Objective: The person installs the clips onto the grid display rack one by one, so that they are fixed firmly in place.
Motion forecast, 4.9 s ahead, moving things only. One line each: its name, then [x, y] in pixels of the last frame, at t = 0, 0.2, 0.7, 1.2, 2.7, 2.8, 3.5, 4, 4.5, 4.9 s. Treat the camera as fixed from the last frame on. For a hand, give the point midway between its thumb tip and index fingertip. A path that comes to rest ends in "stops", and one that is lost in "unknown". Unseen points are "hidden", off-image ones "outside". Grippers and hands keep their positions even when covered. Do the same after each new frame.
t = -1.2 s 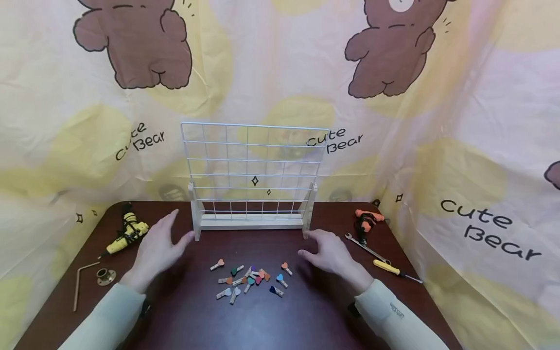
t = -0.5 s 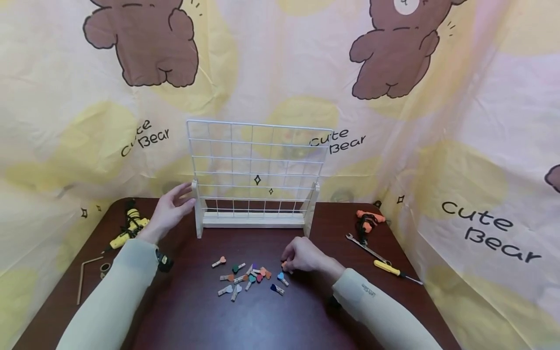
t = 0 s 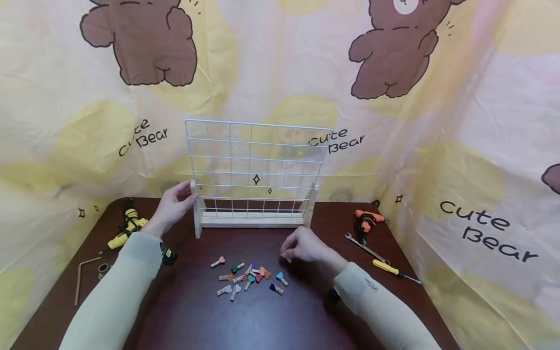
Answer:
orange heart clip: [288, 260] [283, 239] [257, 203] [211, 134] [191, 115] stops
light blue heart clip: [282, 278] [282, 278] [282, 278] [282, 278] [282, 278] [282, 278] [282, 276] [272, 248] [211, 122] [199, 117]
right hand: [287, 254] [281, 236] [255, 200] [213, 127] [240, 155] [250, 177] [286, 280] [273, 247] [214, 121] [199, 113]

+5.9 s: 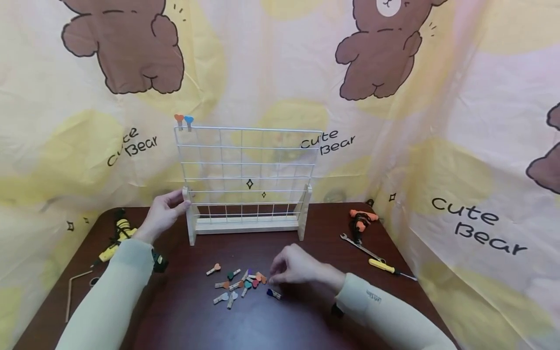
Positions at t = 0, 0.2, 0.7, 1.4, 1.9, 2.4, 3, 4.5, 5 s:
navy heart clip: [273, 294] [271, 292] [249, 271] [202, 117] [199, 123] stops
orange heart clip: [263, 280] [263, 280] [263, 280] [263, 280] [263, 280] [263, 280] [264, 278] [215, 120] [212, 123]
right hand: [273, 279] [274, 295] [252, 269] [205, 114] [202, 118] [246, 197] [267, 279] [218, 119] [215, 119]

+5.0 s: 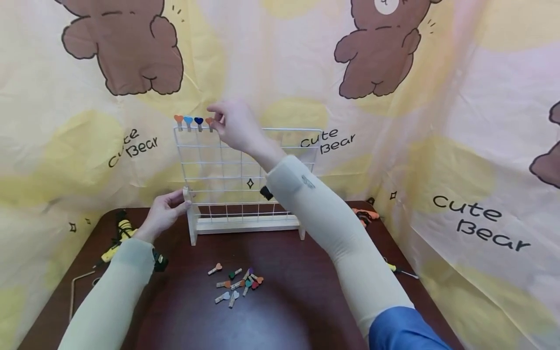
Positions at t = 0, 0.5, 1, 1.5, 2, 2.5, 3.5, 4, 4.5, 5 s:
orange heart clip: [257, 279] [257, 279] [257, 279] [259, 256] [243, 161] [226, 124] stops
purple heart clip: [248, 273] [248, 273] [248, 273] [248, 273] [248, 273] [248, 273] [248, 273] [248, 272] [247, 209] [241, 115]
right hand: [214, 119] [254, 239] [263, 283] [264, 257] [246, 160] [229, 119] [255, 254] [254, 273] [252, 208] [244, 115]

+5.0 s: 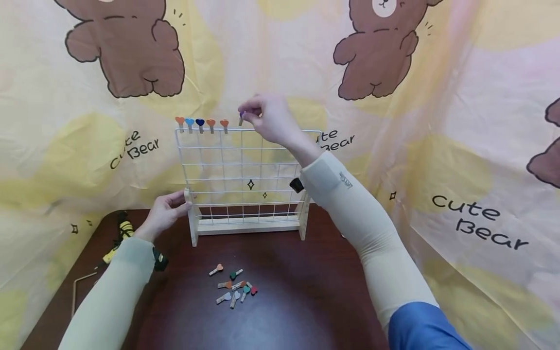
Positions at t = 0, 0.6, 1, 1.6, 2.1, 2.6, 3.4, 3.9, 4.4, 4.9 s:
purple heart clip: [242, 117] [235, 126] stops
salmon heart clip: [216, 269] [216, 269] [216, 269] [216, 270] [215, 270] [238, 215] [245, 126] stops
right hand: [244, 116] [239, 120] [236, 148] [222, 264] [220, 270] [239, 215] [248, 123] [248, 152] [247, 270] [233, 274]

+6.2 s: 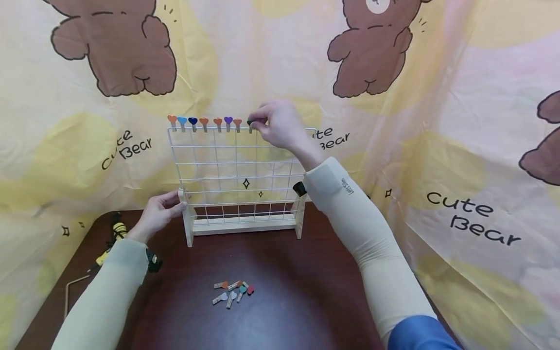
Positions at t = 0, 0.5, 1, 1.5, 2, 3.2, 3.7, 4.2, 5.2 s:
red heart clip: [249, 289] [249, 289] [249, 289] [250, 288] [263, 226] [263, 124] stops
teal heart clip: [242, 292] [242, 292] [242, 292] [242, 292] [242, 292] [242, 292] [242, 292] [242, 294] [246, 261]
right hand: [255, 123] [250, 121] [248, 251] [254, 289] [263, 235] [263, 145] [245, 275] [247, 293] [254, 263]

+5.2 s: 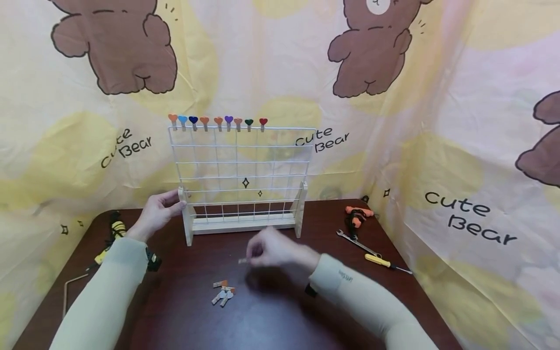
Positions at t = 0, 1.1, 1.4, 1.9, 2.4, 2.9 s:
teal heart clip: [245, 260] [274, 123] stops
orange heart clip: [229, 289] [229, 289] [229, 289] [229, 289] [229, 287] [241, 262]
right hand: [253, 262] [277, 116] [274, 145] [232, 277] [236, 290] [248, 264]

